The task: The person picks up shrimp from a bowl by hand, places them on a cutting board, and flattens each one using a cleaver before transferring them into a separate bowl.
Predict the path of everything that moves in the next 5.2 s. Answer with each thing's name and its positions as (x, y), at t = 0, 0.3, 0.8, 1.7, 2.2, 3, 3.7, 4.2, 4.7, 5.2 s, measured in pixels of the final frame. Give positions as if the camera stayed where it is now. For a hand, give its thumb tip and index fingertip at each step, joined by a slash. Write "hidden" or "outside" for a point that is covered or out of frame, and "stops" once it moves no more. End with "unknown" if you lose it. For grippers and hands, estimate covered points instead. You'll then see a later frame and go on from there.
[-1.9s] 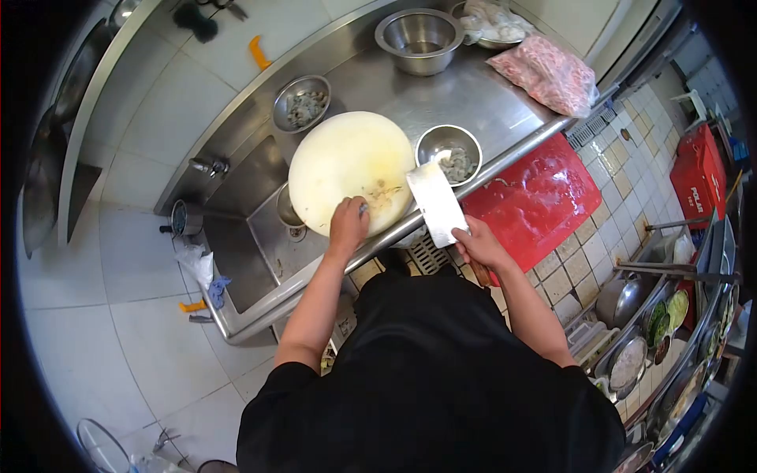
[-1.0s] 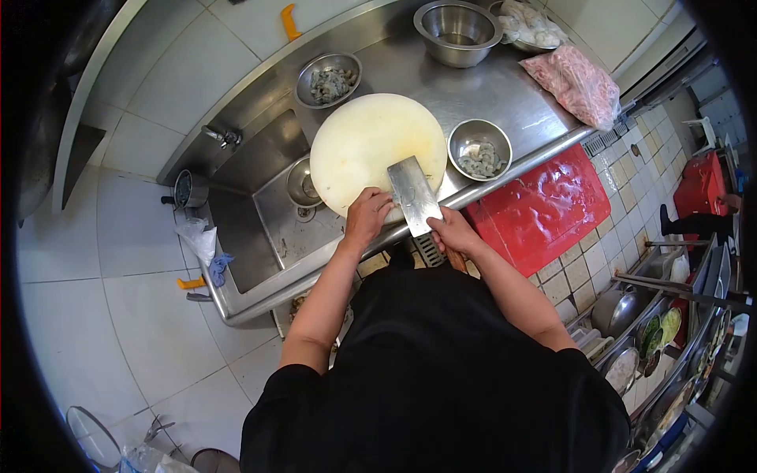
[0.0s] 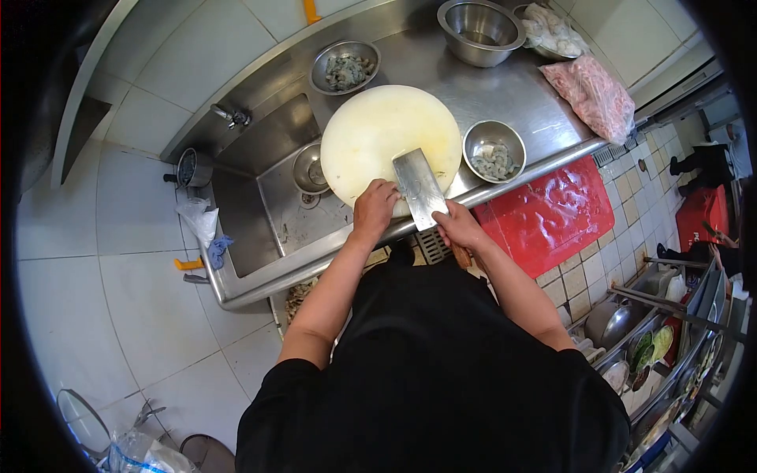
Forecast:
steel cleaver with wooden handle: (423, 196) (428, 207) (423, 198) (459, 199) (519, 195) (547, 220) (532, 210) (464, 196) (439, 196) (434, 192)
raw peeled shrimp: hidden hidden hidden hidden hidden hidden (493, 140) (399, 183) (405, 190) (410, 190)
left hand: (399, 196)/(397, 188) (398, 200)/(391, 189) (396, 201)/(390, 189) (389, 193)/(393, 184) (412, 96)/(408, 78) (488, 157)/(495, 152) (489, 140)/(484, 141) (405, 172)/(397, 186) (405, 191)/(405, 185) (409, 192)/(409, 184)
right hand: (432, 214)/(431, 214) (441, 224)/(440, 225) (439, 213)/(437, 215) (476, 220)/(476, 212) (520, 217)/(518, 217) (544, 240)/(542, 237) (532, 231)/(529, 230) (473, 218)/(470, 216) (447, 216)/(443, 214) (442, 211)/(440, 211)

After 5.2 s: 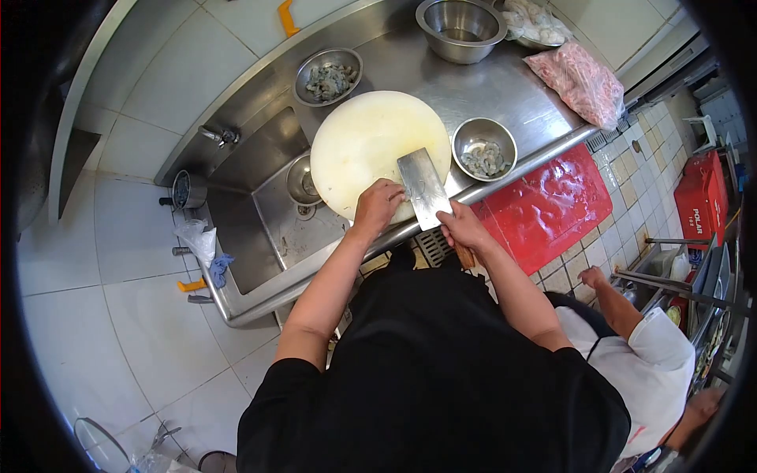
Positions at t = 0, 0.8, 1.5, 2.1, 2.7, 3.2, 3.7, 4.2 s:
steel cleaver with wooden handle: (427, 196) (428, 203) (463, 205) (445, 206) (541, 229) (552, 255) (504, 217) (428, 215)
raw peeled shrimp: (402, 196) (403, 194) (404, 192) (378, 177) hidden hidden hidden hidden
raw peeled shrimp: hidden hidden hidden hidden hidden hidden (386, 167) (392, 199)
left hand: (402, 198)/(401, 190) (402, 200)/(398, 190) (397, 195)/(400, 186) (368, 177)/(371, 171) (409, 100)/(408, 85) (483, 161)/(484, 151) (388, 169)/(380, 175) (381, 198)/(382, 192)
right hand: (436, 215)/(434, 214) (444, 219)/(442, 217) (478, 226)/(479, 224) (462, 224)/(462, 222) (542, 254)/(540, 254) (551, 279)/(547, 275) (512, 240)/(507, 235) (442, 231)/(438, 231)

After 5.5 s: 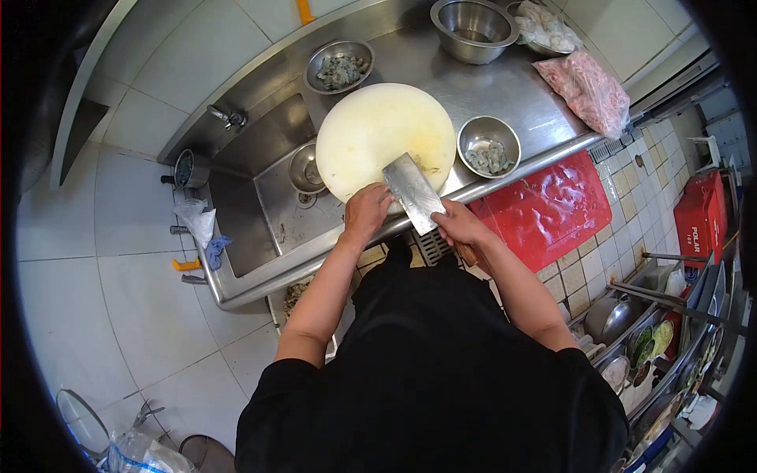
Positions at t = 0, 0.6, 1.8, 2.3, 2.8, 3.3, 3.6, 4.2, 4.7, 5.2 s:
steel cleaver with wooden handle: (418, 199) (428, 203) (557, 246) (554, 264) (533, 224) (433, 201) (425, 206) (418, 196) (423, 205) (432, 202)
raw peeled shrimp: hidden hidden hidden hidden (442, 140) (387, 193) (394, 197) stops
left hand: (392, 199)/(387, 188) (390, 199)/(387, 188) (482, 157)/(484, 145) (490, 167)/(491, 161) (444, 144)/(441, 137) (385, 198)/(381, 192) (390, 198)/(393, 189) (395, 201)/(393, 192) (395, 202)/(390, 192) (393, 201)/(388, 188)
right hand: (432, 215)/(430, 217) (447, 218)/(443, 218) (552, 265)/(549, 264) (549, 283)/(547, 282) (533, 246)/(530, 244) (447, 218)/(442, 219) (438, 223)/(433, 224) (428, 213)/(425, 215) (440, 222)/(436, 222) (452, 215)/(451, 217)

